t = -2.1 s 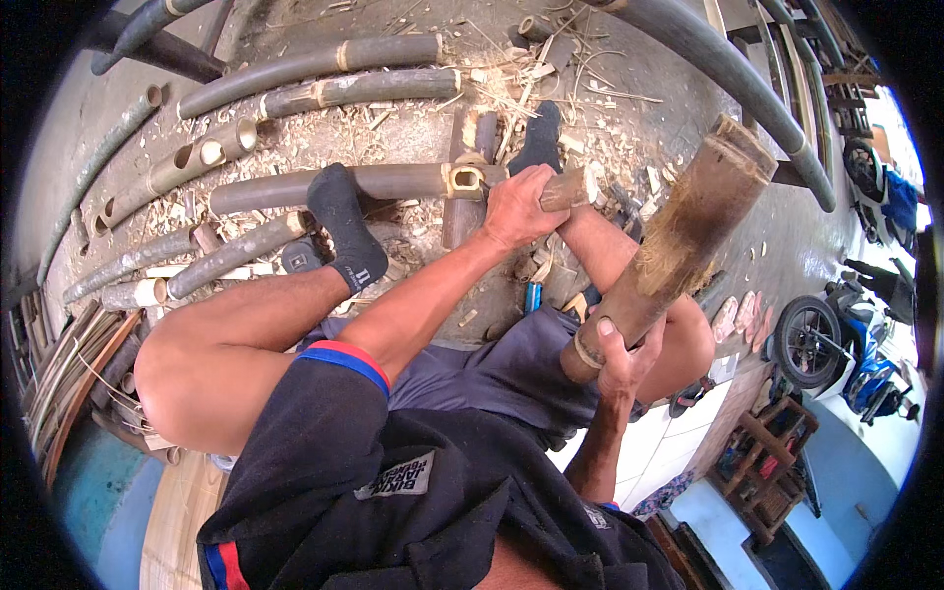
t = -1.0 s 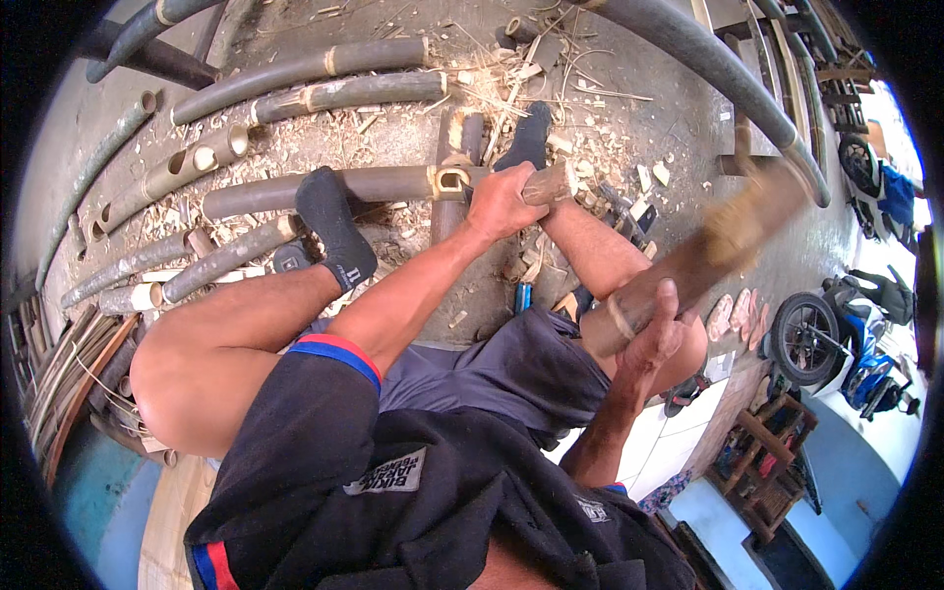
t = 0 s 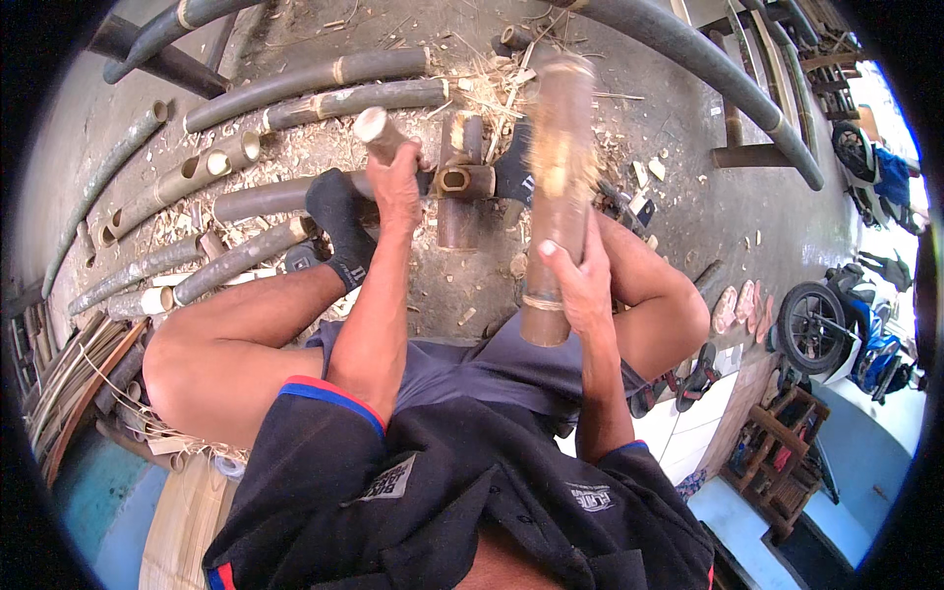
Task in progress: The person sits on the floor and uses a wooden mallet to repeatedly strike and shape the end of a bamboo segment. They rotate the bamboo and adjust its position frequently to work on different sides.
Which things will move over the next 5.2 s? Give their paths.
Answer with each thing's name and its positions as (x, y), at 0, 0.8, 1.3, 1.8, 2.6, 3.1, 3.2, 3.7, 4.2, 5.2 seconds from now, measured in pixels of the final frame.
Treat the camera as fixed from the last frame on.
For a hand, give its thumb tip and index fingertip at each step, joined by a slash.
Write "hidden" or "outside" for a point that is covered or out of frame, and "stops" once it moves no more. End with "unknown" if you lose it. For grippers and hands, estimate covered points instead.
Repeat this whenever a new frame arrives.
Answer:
thick frayed bamboo mallet: (558, 199) (376, 172) (356, 144) (664, 218) (495, 140) (389, 151) (354, 120) (302, 148) (370, 147) (661, 201)
wide-bladed chisel with wooden handle: (392, 150) (400, 201) (402, 190) (518, 184) (386, 163) (405, 190) (399, 177) (389, 188) (395, 187) (522, 172)
left hand: (412, 140)/(408, 143) (410, 173)/(404, 163) (429, 181)/(418, 167) (537, 205)/(525, 177) (400, 140)/(392, 149) (415, 153)/(405, 148) (411, 153)/(404, 148) (405, 160)/(389, 151) (414, 159)/(406, 154) (541, 187)/(527, 163)
right hand: (546, 244)/(574, 198) (450, 205)/(400, 141) (438, 212)/(402, 123) (607, 282)/(648, 245) (503, 221)/(540, 141) (471, 191)/(424, 114) (447, 181)/(396, 95) (400, 185)/(338, 107) (450, 174)/(392, 113) (598, 273)/(642, 242)

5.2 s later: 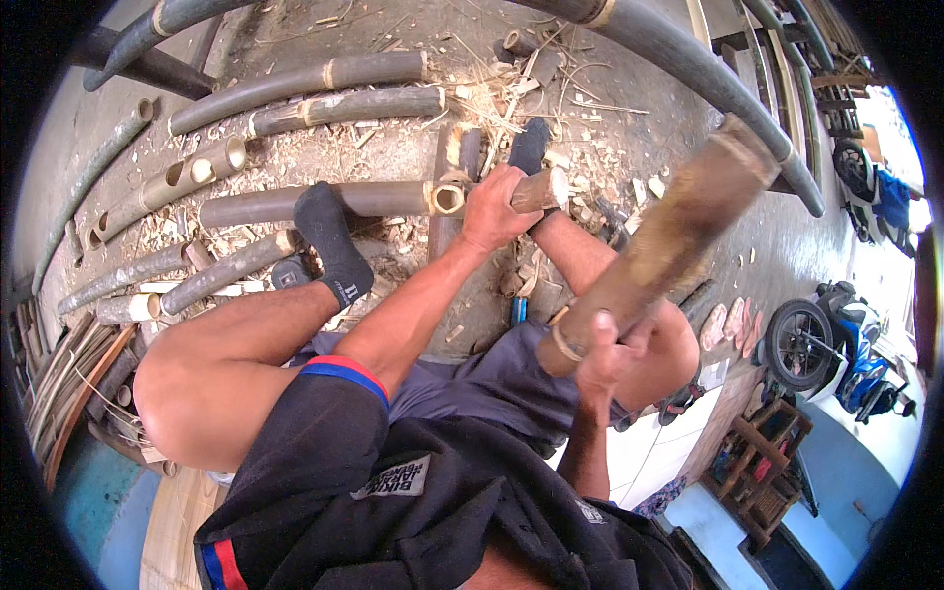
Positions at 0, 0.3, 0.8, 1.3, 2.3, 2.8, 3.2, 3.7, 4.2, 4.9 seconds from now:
thick frayed bamboo mallet: (664, 243) (667, 271) (571, 259) (659, 274) (409, 106) (574, 154) (622, 183) (613, 192) stops
wide-bladed chisel with wooden handle: (519, 193) (520, 195) (514, 205) (516, 199) (386, 181) (318, 140) (389, 125) (333, 145) hidden hidden
left hand: (539, 210)/(526, 184) (536, 207)/(524, 186) (532, 210)/(520, 194) (532, 209)/(516, 193) (392, 158)/(391, 161) (340, 120)/(333, 118) (396, 138)/(397, 106) (345, 150)/(357, 123) (284, 98)/(290, 69) (72, 335)/(71, 288)
right hand: (591, 311)/(638, 278) (573, 309)/(613, 276) (555, 301)/(591, 270) (589, 301)/(615, 281) (460, 228)/(475, 115) (599, 212)/(618, 160) (629, 214)/(658, 189) (686, 357)/(699, 349) (533, 335)/(546, 333) (523, 332)/(573, 313)

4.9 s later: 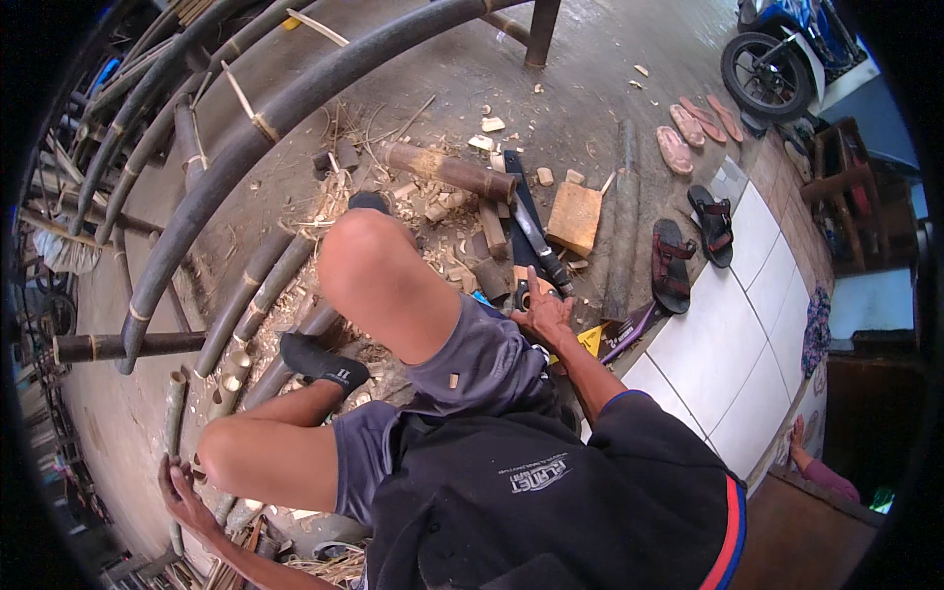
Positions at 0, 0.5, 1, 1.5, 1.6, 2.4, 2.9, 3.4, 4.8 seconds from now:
curved knife with pale handle: (494, 236) (503, 225) (504, 246) (576, 194) (570, 192) (415, 295) (411, 290) (348, 308) (370, 318)
left hand: (170, 469)/(166, 454) (252, 505)/(250, 490) (305, 518)/(298, 502) (375, 499)/(352, 498) (362, 494)/(347, 495) (331, 301)/(313, 287) (365, 308)/(340, 285) (372, 299)/(348, 280) (383, 288)/(351, 277)
right hand: (510, 316)/(535, 266) (489, 235)/(506, 222) (516, 229)/(496, 238) (577, 188)/(560, 159) (570, 191)/(559, 151) (409, 274)/(407, 269) (412, 290)/(413, 278) (350, 310)/(351, 303) (372, 317)/(377, 313)

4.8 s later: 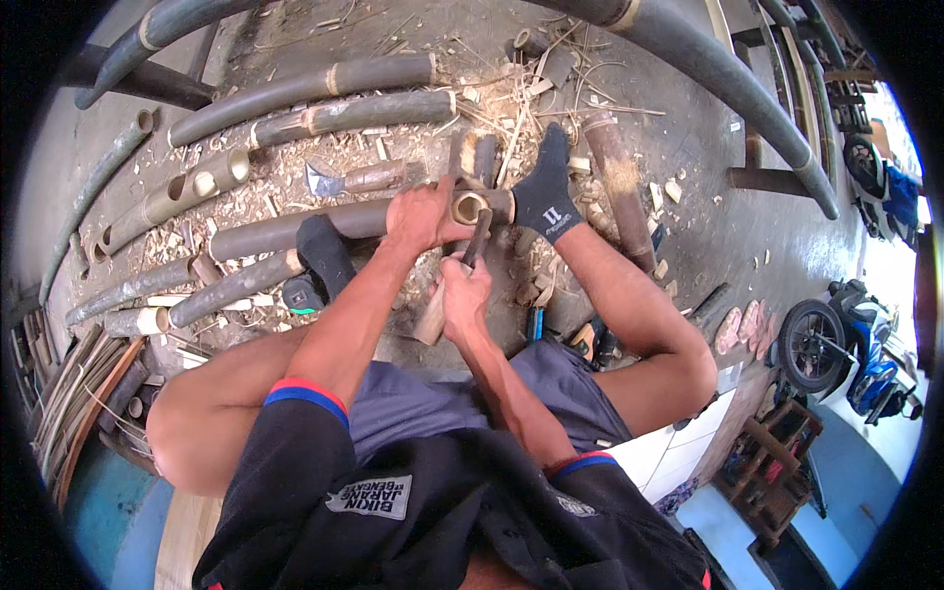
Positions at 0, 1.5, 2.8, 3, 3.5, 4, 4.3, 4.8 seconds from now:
dark bamboo segment with one hole: (363, 220) (359, 218) (361, 217) (360, 218) (355, 217) (354, 220) (357, 222) (347, 200)
curved knife with pale handle: (457, 277) (471, 265) (479, 272) (511, 271) (499, 270) (415, 254) (441, 260) (517, 248)
left hand: (478, 238)/(448, 185) (465, 229)/(438, 195) (479, 233)/(444, 188) (490, 230)/(445, 195) (450, 237)/(425, 196) (425, 215)/(415, 203) (439, 228)/(419, 200) (502, 191)/(486, 159)
right hand: (447, 262)/(453, 258) (454, 267)/(466, 264) (462, 257)/(468, 261) (489, 257)/(501, 258) (476, 263)/(485, 264) (425, 208)/(421, 220) (444, 217)/(441, 231) (510, 255)/(512, 221)

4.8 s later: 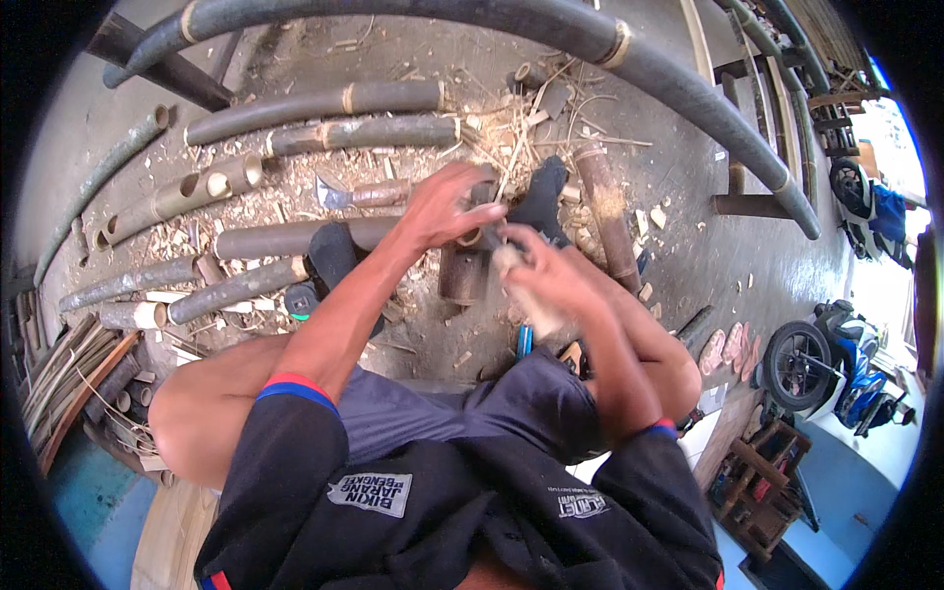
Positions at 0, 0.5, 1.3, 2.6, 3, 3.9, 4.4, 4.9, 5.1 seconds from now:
curved knife with pale handle: (512, 265) (458, 161) (539, 202) (398, 236) (495, 174) (386, 262) (466, 168) (536, 230) (508, 190)
left hand: (502, 211)/(488, 182) (441, 144)/(469, 175) (531, 186)/(519, 223) (399, 219)/(419, 213) (487, 160)/(491, 207) (424, 228)/(415, 218) (465, 156)/(480, 191) (548, 218)/(515, 243) (522, 174)/(494, 211)
right hand: (506, 270)/(509, 241) (429, 115)/(432, 121) (551, 166)/(545, 175) (360, 204)/(364, 194) (486, 130)/(486, 141) (358, 238)/(362, 219) (432, 133)/(439, 138) (562, 187)/(555, 197) (531, 147)/(527, 155)

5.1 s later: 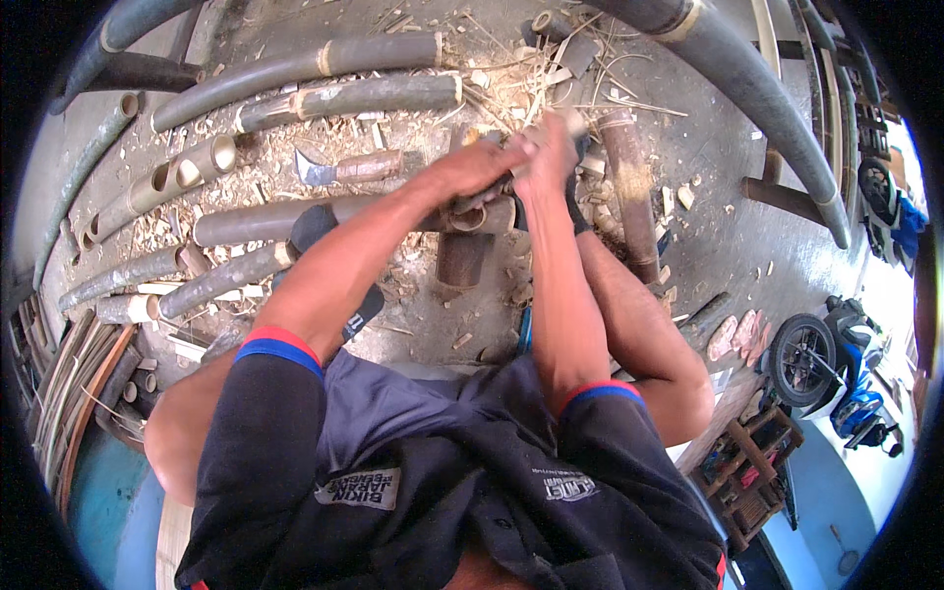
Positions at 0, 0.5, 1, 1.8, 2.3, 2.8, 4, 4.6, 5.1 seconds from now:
curved knife with pale handle: (519, 165) (398, 200) (548, 202) (457, 168) (515, 250) (474, 381) (446, 382) (443, 363) (446, 312)
left hand: (536, 151)/(502, 186) (397, 196)/(420, 183) (550, 177)/(512, 220) (440, 179)/(455, 183) (534, 264)/(518, 218) (455, 363)/(471, 346) (411, 364)/(422, 328) (407, 336)/(421, 327) (333, 300)/(342, 260)
right hand: (549, 116)/(544, 123) (345, 190)/(358, 179) (582, 156)/(568, 163) (424, 146)/(469, 113) (505, 267)/(523, 247) (461, 390)/(430, 366) (438, 387)/(419, 368) (430, 367)/(418, 344) (432, 339)/(430, 314)

